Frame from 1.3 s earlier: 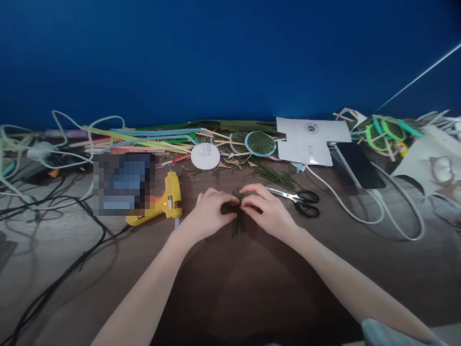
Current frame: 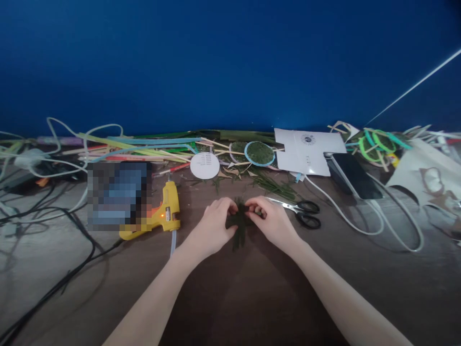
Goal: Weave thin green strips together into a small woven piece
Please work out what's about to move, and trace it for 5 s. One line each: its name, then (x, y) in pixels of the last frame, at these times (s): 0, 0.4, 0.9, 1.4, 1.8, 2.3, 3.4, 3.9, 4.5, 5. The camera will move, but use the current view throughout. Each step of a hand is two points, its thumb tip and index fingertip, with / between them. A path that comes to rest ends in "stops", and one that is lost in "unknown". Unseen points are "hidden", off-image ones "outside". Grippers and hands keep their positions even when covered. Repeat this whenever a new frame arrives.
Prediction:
left hand: (231, 226)/(236, 216) (232, 226)/(237, 215) (230, 225)/(237, 215) (231, 227)/(240, 218) (237, 224)/(239, 218) (239, 218)/(239, 222) stops

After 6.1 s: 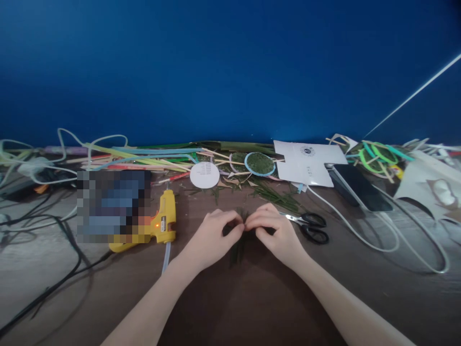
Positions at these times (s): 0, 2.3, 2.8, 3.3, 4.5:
right hand: (258, 225)/(244, 235) (249, 224)/(244, 219) (258, 222)/(250, 219) (251, 234)/(250, 229) (251, 238)/(247, 234)

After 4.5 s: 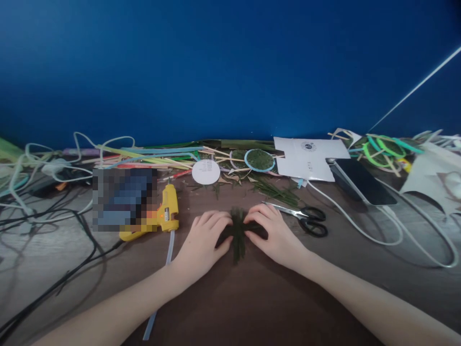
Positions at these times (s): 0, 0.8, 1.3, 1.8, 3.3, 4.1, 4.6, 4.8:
right hand: (250, 230)/(246, 226) (247, 233)/(246, 235) (249, 231)/(244, 230) (249, 233)/(245, 237) (255, 227)/(250, 225) (250, 233)/(249, 229) (254, 229)/(250, 229) (252, 234)/(247, 234)

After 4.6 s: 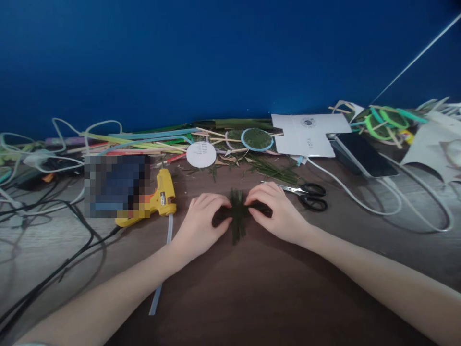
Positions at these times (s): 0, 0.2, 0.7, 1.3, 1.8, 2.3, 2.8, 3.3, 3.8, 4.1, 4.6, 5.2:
single thin green strip: hidden hidden hidden hidden hidden hidden hidden hidden hidden hidden (266, 161) (230, 202)
left hand: (227, 217)/(230, 210) (228, 217)/(231, 210) (230, 216)/(237, 210) (229, 215)/(236, 211) (230, 217)/(236, 211) (233, 222)/(242, 215) unknown
right hand: (252, 208)/(248, 208) (250, 212)/(245, 213) (252, 209)/(240, 209) (252, 207)/(238, 207) (254, 206)/(242, 208) (246, 216)/(242, 200) (244, 219)/(241, 201) (244, 222)/(241, 203) (271, 182)/(265, 180) (290, 173)/(278, 165) (271, 163)/(271, 161) (236, 210)/(236, 202)

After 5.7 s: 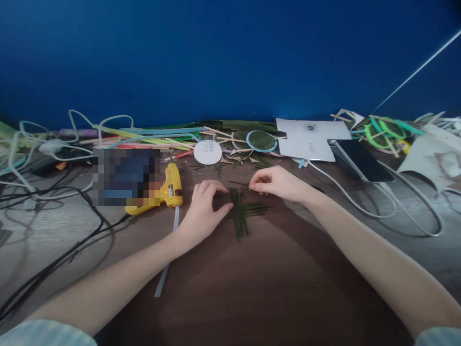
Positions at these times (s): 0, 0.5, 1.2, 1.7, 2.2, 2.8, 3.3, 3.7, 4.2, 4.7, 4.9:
left hand: (228, 203)/(227, 195) (236, 212)/(231, 186) (235, 209)/(230, 187) (234, 208)/(231, 188) (234, 209)/(235, 191) (234, 209)/(237, 189) (234, 209)/(232, 188) (234, 209)/(234, 187) (233, 209)/(236, 192) (232, 208)/(233, 195) (232, 208)/(229, 194)

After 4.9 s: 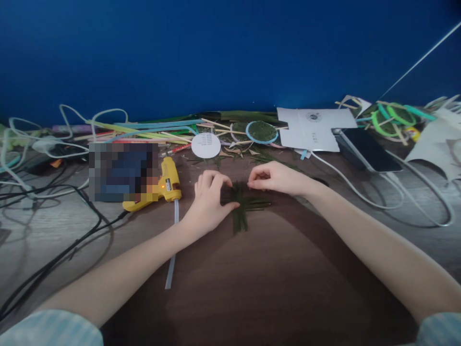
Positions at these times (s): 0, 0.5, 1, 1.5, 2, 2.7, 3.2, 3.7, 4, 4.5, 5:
single thin green strip: (242, 184) (242, 186) (242, 189) (241, 190) (241, 189) (241, 193) (241, 196) (241, 196) (241, 196) (242, 194) hidden
left hand: (232, 203)/(229, 188) (232, 202)/(231, 192) (233, 202)/(237, 188) (233, 203)/(236, 181) (233, 203)/(235, 181) (232, 203)/(236, 181) (233, 203)/(238, 183) (234, 204)/(239, 185) (233, 204)/(241, 184) (235, 203)/(235, 198) (234, 196)/(236, 199)
right hand: (249, 187)/(252, 189) (249, 189)/(253, 191) (249, 192)/(254, 194) (245, 192)/(251, 192) (242, 187)/(250, 191) (243, 192)/(250, 194) (243, 196)/(251, 196) (246, 197)/(253, 196) (244, 196)/(251, 196) (238, 189)/(251, 194) (237, 183)/(237, 194)

